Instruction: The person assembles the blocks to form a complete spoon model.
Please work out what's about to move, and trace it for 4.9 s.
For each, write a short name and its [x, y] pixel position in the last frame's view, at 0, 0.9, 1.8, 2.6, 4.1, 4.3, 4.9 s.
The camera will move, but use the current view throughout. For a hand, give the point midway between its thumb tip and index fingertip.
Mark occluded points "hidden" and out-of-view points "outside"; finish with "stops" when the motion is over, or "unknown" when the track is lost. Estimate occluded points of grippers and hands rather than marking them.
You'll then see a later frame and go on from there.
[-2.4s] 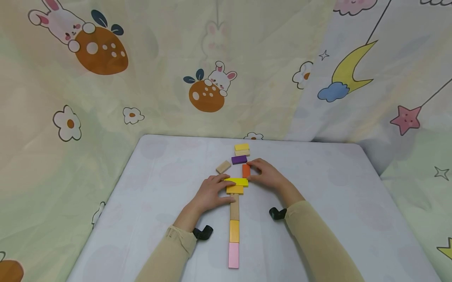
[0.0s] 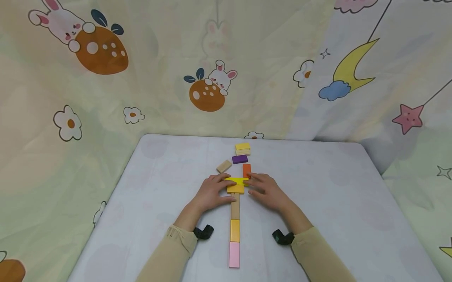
left hand: [237, 192] [229, 178] [224, 166] [227, 166] [224, 172] stops

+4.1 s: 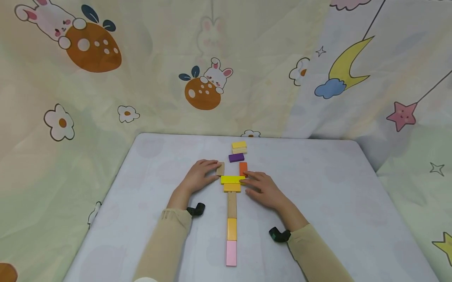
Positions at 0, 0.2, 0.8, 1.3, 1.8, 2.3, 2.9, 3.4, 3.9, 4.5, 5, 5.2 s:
left hand: [221, 171] [221, 171] [221, 171] [220, 171] [222, 176] [228, 186] [228, 188] unknown
right hand: [244, 187] [244, 187] [244, 186] [244, 187] [244, 187] [244, 187] [244, 187] [244, 186] [250, 166] [245, 155] stops

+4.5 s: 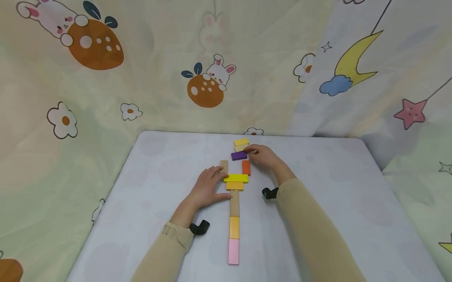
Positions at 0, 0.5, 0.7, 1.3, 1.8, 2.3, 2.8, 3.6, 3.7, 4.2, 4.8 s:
purple block: [239, 156] [239, 156] [239, 156] [237, 156] [236, 163] [235, 168] stops
right hand: [248, 154] [246, 154] [246, 154] [244, 156] [243, 164] [241, 169] [242, 170] [241, 169] [241, 170] [242, 169] [248, 157]

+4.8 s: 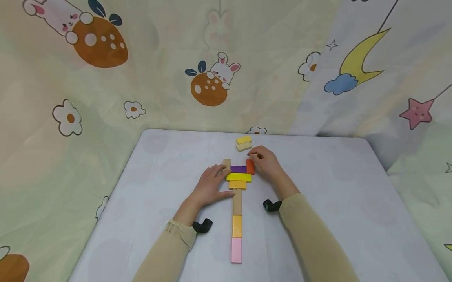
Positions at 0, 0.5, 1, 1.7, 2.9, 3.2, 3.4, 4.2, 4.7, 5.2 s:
pale wooden block: [244, 146] [243, 146] [244, 147] [245, 147] [239, 155] [238, 158] stops

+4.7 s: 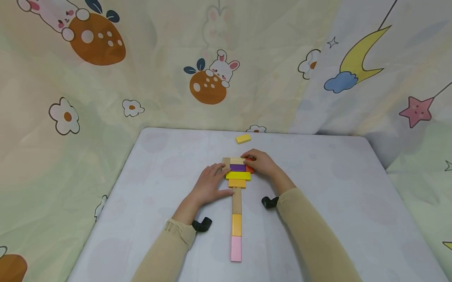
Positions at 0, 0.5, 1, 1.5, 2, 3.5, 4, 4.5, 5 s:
short yellow block: [243, 139] [243, 139] [243, 139] [243, 138] [242, 139] [237, 152] stops
right hand: [244, 160] [244, 160] [250, 143] [249, 138] [248, 138] [243, 151] stops

